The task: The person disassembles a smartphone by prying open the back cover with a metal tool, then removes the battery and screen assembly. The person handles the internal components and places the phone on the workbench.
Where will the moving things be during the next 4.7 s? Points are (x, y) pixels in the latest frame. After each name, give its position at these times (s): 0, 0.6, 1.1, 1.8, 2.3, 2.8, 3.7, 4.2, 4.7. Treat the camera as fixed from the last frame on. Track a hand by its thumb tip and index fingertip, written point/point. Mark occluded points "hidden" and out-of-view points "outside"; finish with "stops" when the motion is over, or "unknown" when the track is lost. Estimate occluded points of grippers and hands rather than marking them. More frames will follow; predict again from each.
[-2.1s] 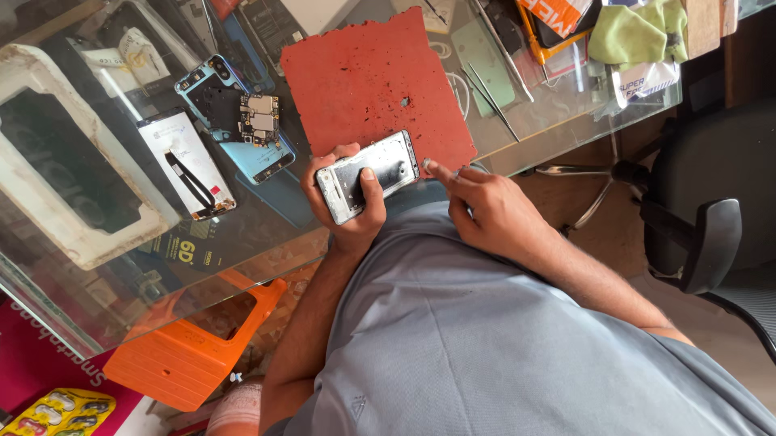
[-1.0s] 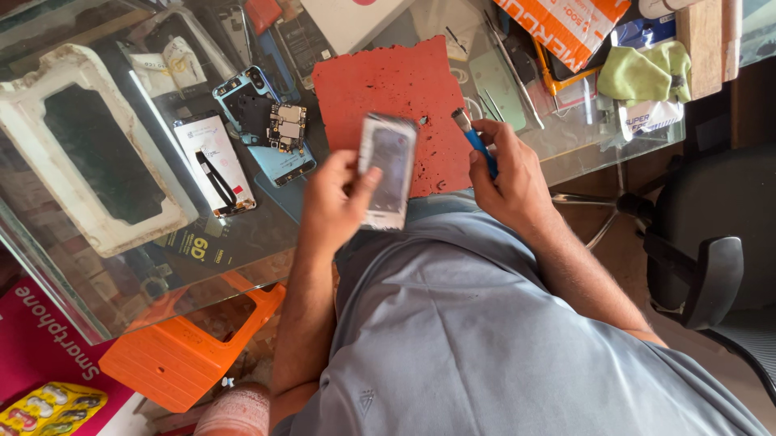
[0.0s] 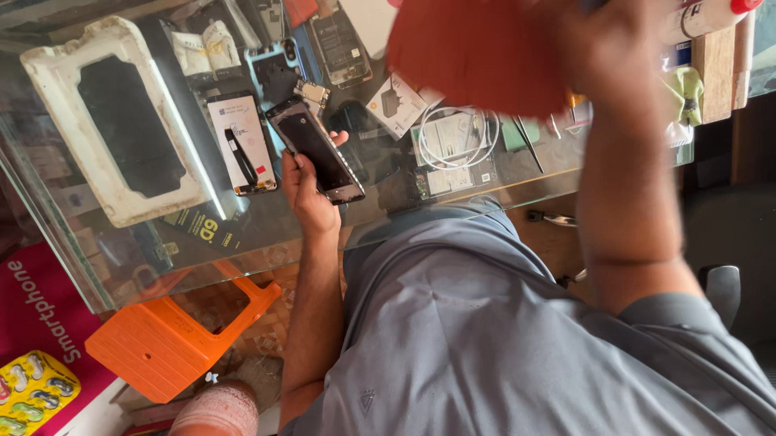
silver smartphone frame: (315, 150) (309, 167) (291, 170) (391, 150) (404, 151) (399, 147) (396, 135) (390, 136) (393, 170)
blue-handled scraper tool: hidden hidden (570, 45) (482, 133) (435, 120) (439, 136) (445, 163) (454, 163) (463, 162)
red work mat: (479, 48) (453, 75) (432, 96) (419, 138) stops
left hand: (298, 152)/(316, 135) (289, 172)/(297, 139) (276, 169)/(293, 158) (398, 153)/(377, 151) (404, 139)/(385, 109) (398, 134)/(385, 107) (395, 126)/(378, 105) (390, 138)/(369, 116) (399, 169)/(365, 158)
right hand: (491, 47)/(488, 25) (425, 59)/(426, 37) (493, 71)/(482, 47) (480, 138)/(486, 120) (436, 128)/(424, 108) (430, 137)/(419, 116) (458, 192)/(442, 159) (459, 209)/(438, 175) (471, 185)/(456, 149)

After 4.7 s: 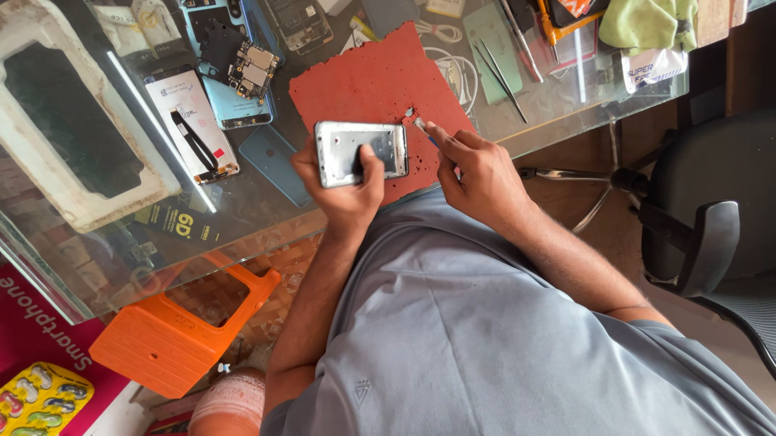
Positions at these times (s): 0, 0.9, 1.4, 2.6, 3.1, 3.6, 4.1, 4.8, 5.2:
blue-handled scraper tool: (434, 137) (429, 164) (419, 162) (422, 158) (423, 159) (423, 159) stops
left hand: (368, 150)/(329, 142) (358, 143)/(301, 130) stops
right hand: (446, 160)/(425, 123) (442, 188)/(419, 146) (434, 188)/(412, 148) (430, 182)/(414, 140) (429, 187)/(414, 142) (432, 185)/(412, 140) stops

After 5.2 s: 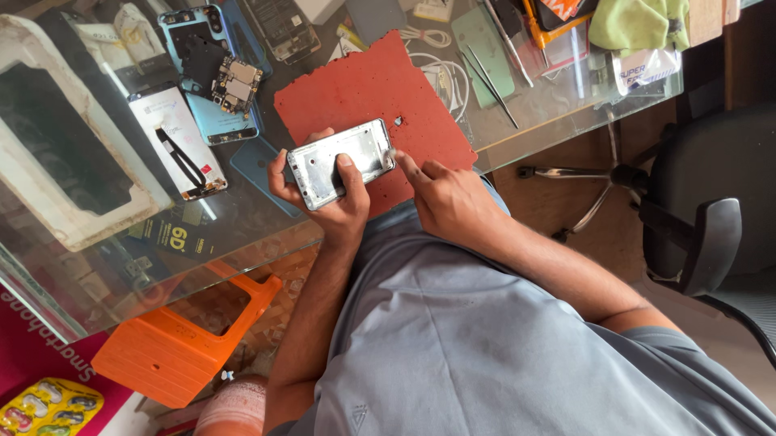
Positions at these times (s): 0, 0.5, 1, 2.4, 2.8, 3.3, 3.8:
silver smartphone frame: (341, 163) (341, 161) (341, 162) (339, 157) (341, 156) (349, 141) (352, 142)
blue-handled scraper tool: (405, 167) (402, 169) (398, 171) (439, 142) (418, 106) stops
dark metal tweezers: (490, 86) (490, 86) (490, 86) (490, 86) (490, 86) (407, 146) (402, 137)
left hand: (343, 156)/(285, 147) (343, 154)/(286, 146) (343, 155)/(286, 145) (338, 151)/(276, 141) (347, 147)/(298, 121) (356, 132)/(322, 112) (357, 131)/(328, 111)
right hand: (423, 193)/(402, 151) (421, 190)/(400, 149) (419, 192)/(398, 151) (445, 158)/(429, 126) (463, 112)/(471, 84) (416, 158)/(421, 148) (411, 151)/(413, 143)

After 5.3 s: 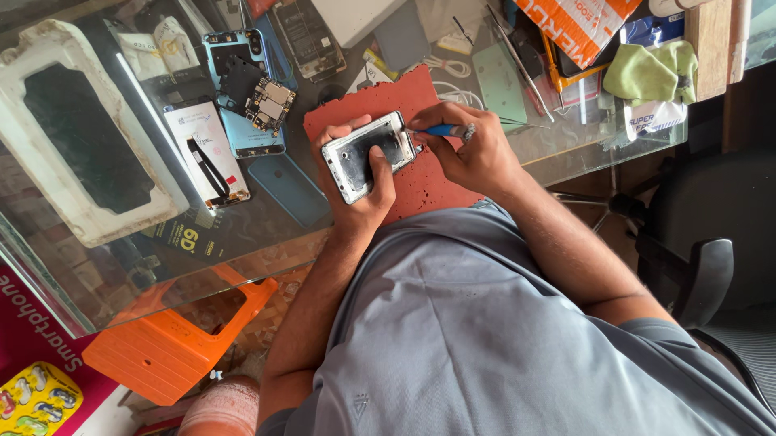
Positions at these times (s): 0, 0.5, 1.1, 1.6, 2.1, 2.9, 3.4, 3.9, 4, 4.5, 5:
blue-handled scraper tool: (441, 130) (444, 140) (460, 146) (461, 149) (441, 134) (382, 110) (383, 108) (386, 107) (384, 106) (377, 107) (378, 107)
left hand: (375, 149)/(349, 128) (375, 148)/(347, 127) (374, 146)/(341, 127) (383, 151)/(352, 137) (373, 127)/(362, 104) (372, 120)/(352, 99) stops
right hand: (423, 136)/(419, 120) (427, 144)/(420, 128) (432, 149)/(433, 139) (437, 160)/(439, 148) (434, 149)/(429, 105) (401, 130)/(375, 95) (394, 136)/(372, 97) (397, 130)/(373, 92) (396, 128)/(373, 93) (394, 122)/(377, 93) (395, 124)/(378, 97)

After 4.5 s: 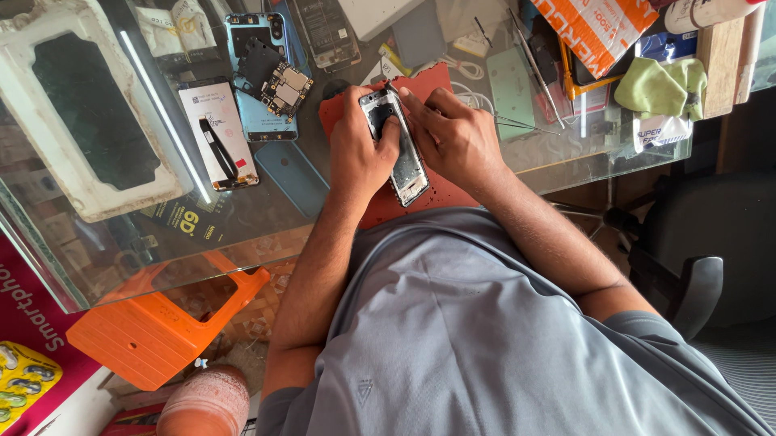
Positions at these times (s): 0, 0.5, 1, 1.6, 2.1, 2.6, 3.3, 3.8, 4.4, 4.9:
blue-handled scraper tool: (410, 103) (410, 103) (413, 102) (412, 101) (414, 108) (454, 180) (404, 108) (422, 98) (423, 101) (430, 126)
right hand: (415, 121)/(402, 91) (416, 123)/(403, 95) (421, 120)/(409, 89) (419, 120)/(407, 90) (424, 130)/(407, 98) (465, 194)/(441, 166) (419, 126)/(400, 99) (437, 116)/(418, 91) (441, 124)/(422, 96) (444, 140)/(426, 115)

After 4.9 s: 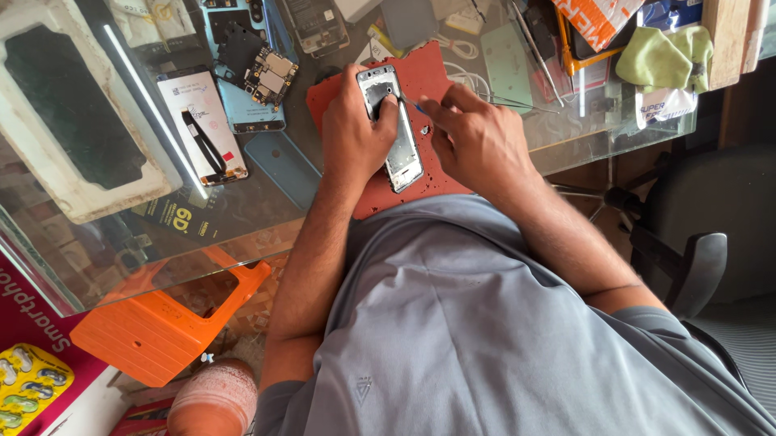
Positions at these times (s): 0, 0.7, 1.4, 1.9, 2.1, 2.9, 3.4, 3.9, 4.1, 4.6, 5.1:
silver smartphone frame: (390, 128) (390, 126) (388, 125) (389, 125) (390, 126) (389, 129) (390, 127) (389, 126) (390, 127) (367, 105) (366, 106)
blue-handled scraper tool: (423, 110) (451, 183) (448, 180) (436, 124) (406, 90) (406, 83) (410, 84) (419, 98) (451, 183) (444, 142) (434, 166)
left hand: (390, 96)/(373, 74) (388, 94)/(374, 73) (386, 95)/(372, 73) (387, 92)/(374, 71) (390, 91)/(375, 69) (390, 95)/(375, 71) (391, 95)/(375, 73) (389, 93)/(375, 73) (388, 94)/(373, 75) (360, 96)/(327, 80) (358, 97)/(325, 81)
right hand: (438, 125)/(419, 99) (463, 193)/(444, 178) (464, 191)/(443, 173) (456, 140)/(434, 111) (420, 108)/(399, 74) (424, 105)/(402, 76) (428, 104)/(408, 74) (432, 122)/(412, 90) (463, 191)/(443, 178) (449, 159)/(433, 132) (446, 182)/(429, 162)

